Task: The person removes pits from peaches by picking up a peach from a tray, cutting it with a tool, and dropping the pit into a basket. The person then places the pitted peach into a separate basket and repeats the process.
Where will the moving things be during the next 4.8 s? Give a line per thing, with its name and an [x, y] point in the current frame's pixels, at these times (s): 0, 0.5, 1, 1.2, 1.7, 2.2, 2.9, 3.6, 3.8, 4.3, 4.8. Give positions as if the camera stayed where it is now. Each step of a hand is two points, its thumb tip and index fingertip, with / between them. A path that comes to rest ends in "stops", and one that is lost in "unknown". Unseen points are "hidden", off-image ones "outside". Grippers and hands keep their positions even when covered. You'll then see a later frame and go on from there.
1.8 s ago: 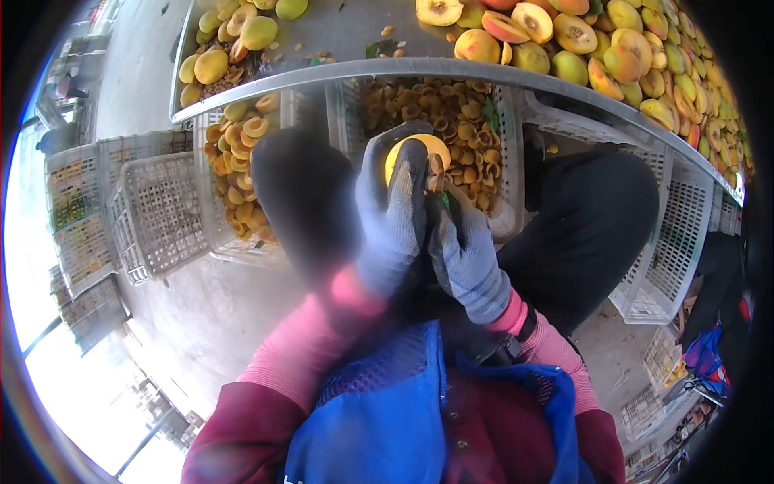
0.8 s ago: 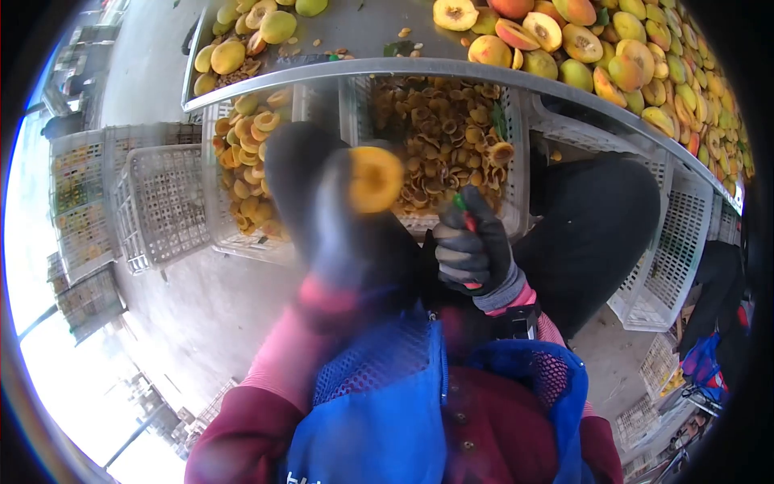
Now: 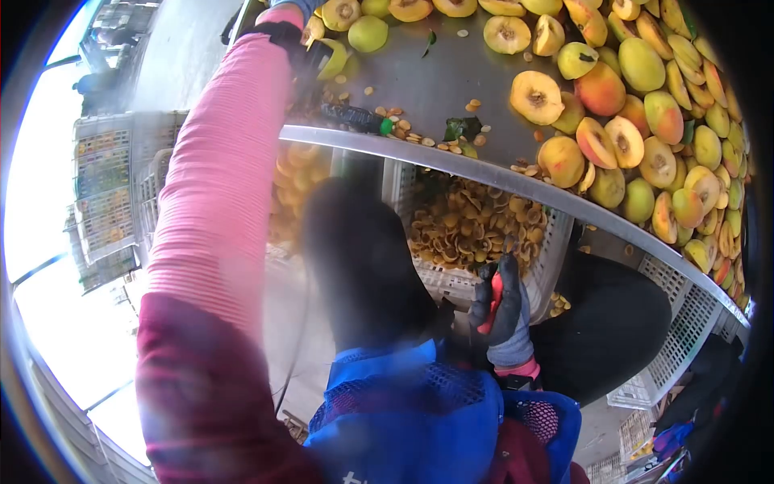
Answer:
red-handled pitting tool: [493, 294] [486, 308] [462, 343] [463, 347] [475, 340] [459, 356] [474, 332] [520, 317] [495, 314] [482, 338] [475, 367]
orange peach half: hidden hidden [455, 299] [457, 311] [470, 317] [467, 323] [260, 227] hidden hidden hidden hidden
yellow-green peach half: hidden hidden hidden hidden hidden hidden hidden [494, 198] [492, 286] [484, 313] [487, 305]
left hand: outside [453, 36]/[421, 2] [448, 313]/[449, 280] [451, 327]/[449, 292] [457, 325]/[457, 299] [465, 318]/[475, 288] [273, 223]/[259, 208] [493, 199]/[495, 166] [477, 272]/[506, 254] [477, 303]/[493, 284] [485, 310]/[496, 280]
right hand: [509, 257]/[486, 278] [499, 285]/[481, 288] [452, 353]/[459, 341] [457, 359]/[466, 341] [462, 355]/[477, 322] [464, 347]/[444, 358] [485, 308]/[468, 343] [530, 301]/[499, 309] [486, 326]/[484, 308] [470, 353]/[481, 317] [484, 349]/[465, 353]

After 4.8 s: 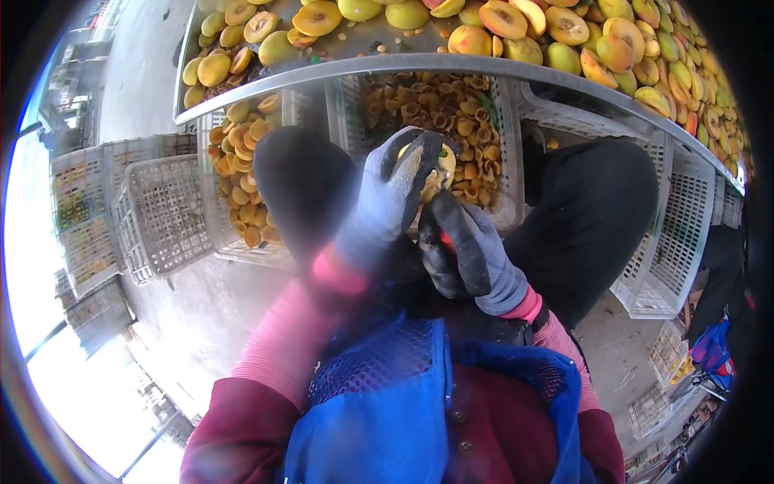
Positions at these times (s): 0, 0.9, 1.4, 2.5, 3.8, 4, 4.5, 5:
red-handled pitting tool: [443, 227] [426, 231] [460, 203] [430, 157] [447, 191] [435, 177] [455, 125] [433, 171]
yellow-green peach half: [434, 166] [420, 189] [318, 186] hidden hidden hidden hidden hidden
large yellow peach half: [317, 18] [317, 18] [317, 18] [413, 122] [232, 160] hidden hidden hidden
yellow peach half: hidden hidden hidden [344, 29] [344, 29] [344, 29] [397, 82] [414, 143]
left hand: [434, 171]/[434, 138] [403, 166]/[432, 175] [293, 165]/[302, 149] [393, 101]/[405, 96] [235, 151]/[218, 142] [273, 75]/[251, 67] [395, 78]/[378, 57] [387, 127]/[405, 120]
right hand: [442, 199]/[426, 215] [429, 210]/[420, 246] [465, 176]/[452, 202] [422, 166]/[423, 159] [453, 163]/[436, 198] [431, 165]/[418, 177] [450, 127]/[442, 117] [425, 182]/[439, 171]

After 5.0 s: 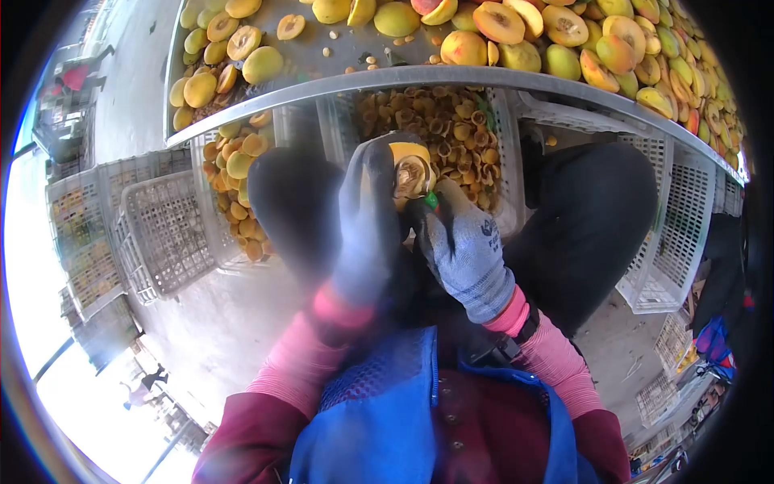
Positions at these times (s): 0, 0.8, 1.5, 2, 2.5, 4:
red-handled pitting tool: [429, 200] [440, 224] [435, 251] [430, 270] [443, 246] [439, 186]
yellow peach half: [409, 171] [428, 196] [415, 199] [422, 220] [307, 206] hidden
green-skinned peach half: [262, 65] [262, 65] [262, 65] [262, 65] [262, 65] [399, 174]
peach pit: [411, 177] [426, 201] [421, 217] [417, 230] [431, 208] hidden
left hand: [380, 156]/[399, 144] [408, 196]/[418, 167] [424, 192]/[429, 176] [422, 212]/[436, 204] [295, 201]/[296, 179] [386, 160]/[399, 154]
right hand: [422, 212]/[436, 198] [430, 239]/[426, 217] [437, 223]/[426, 266] [436, 239]/[426, 283] [452, 221]/[442, 266] [421, 199]/[433, 190]

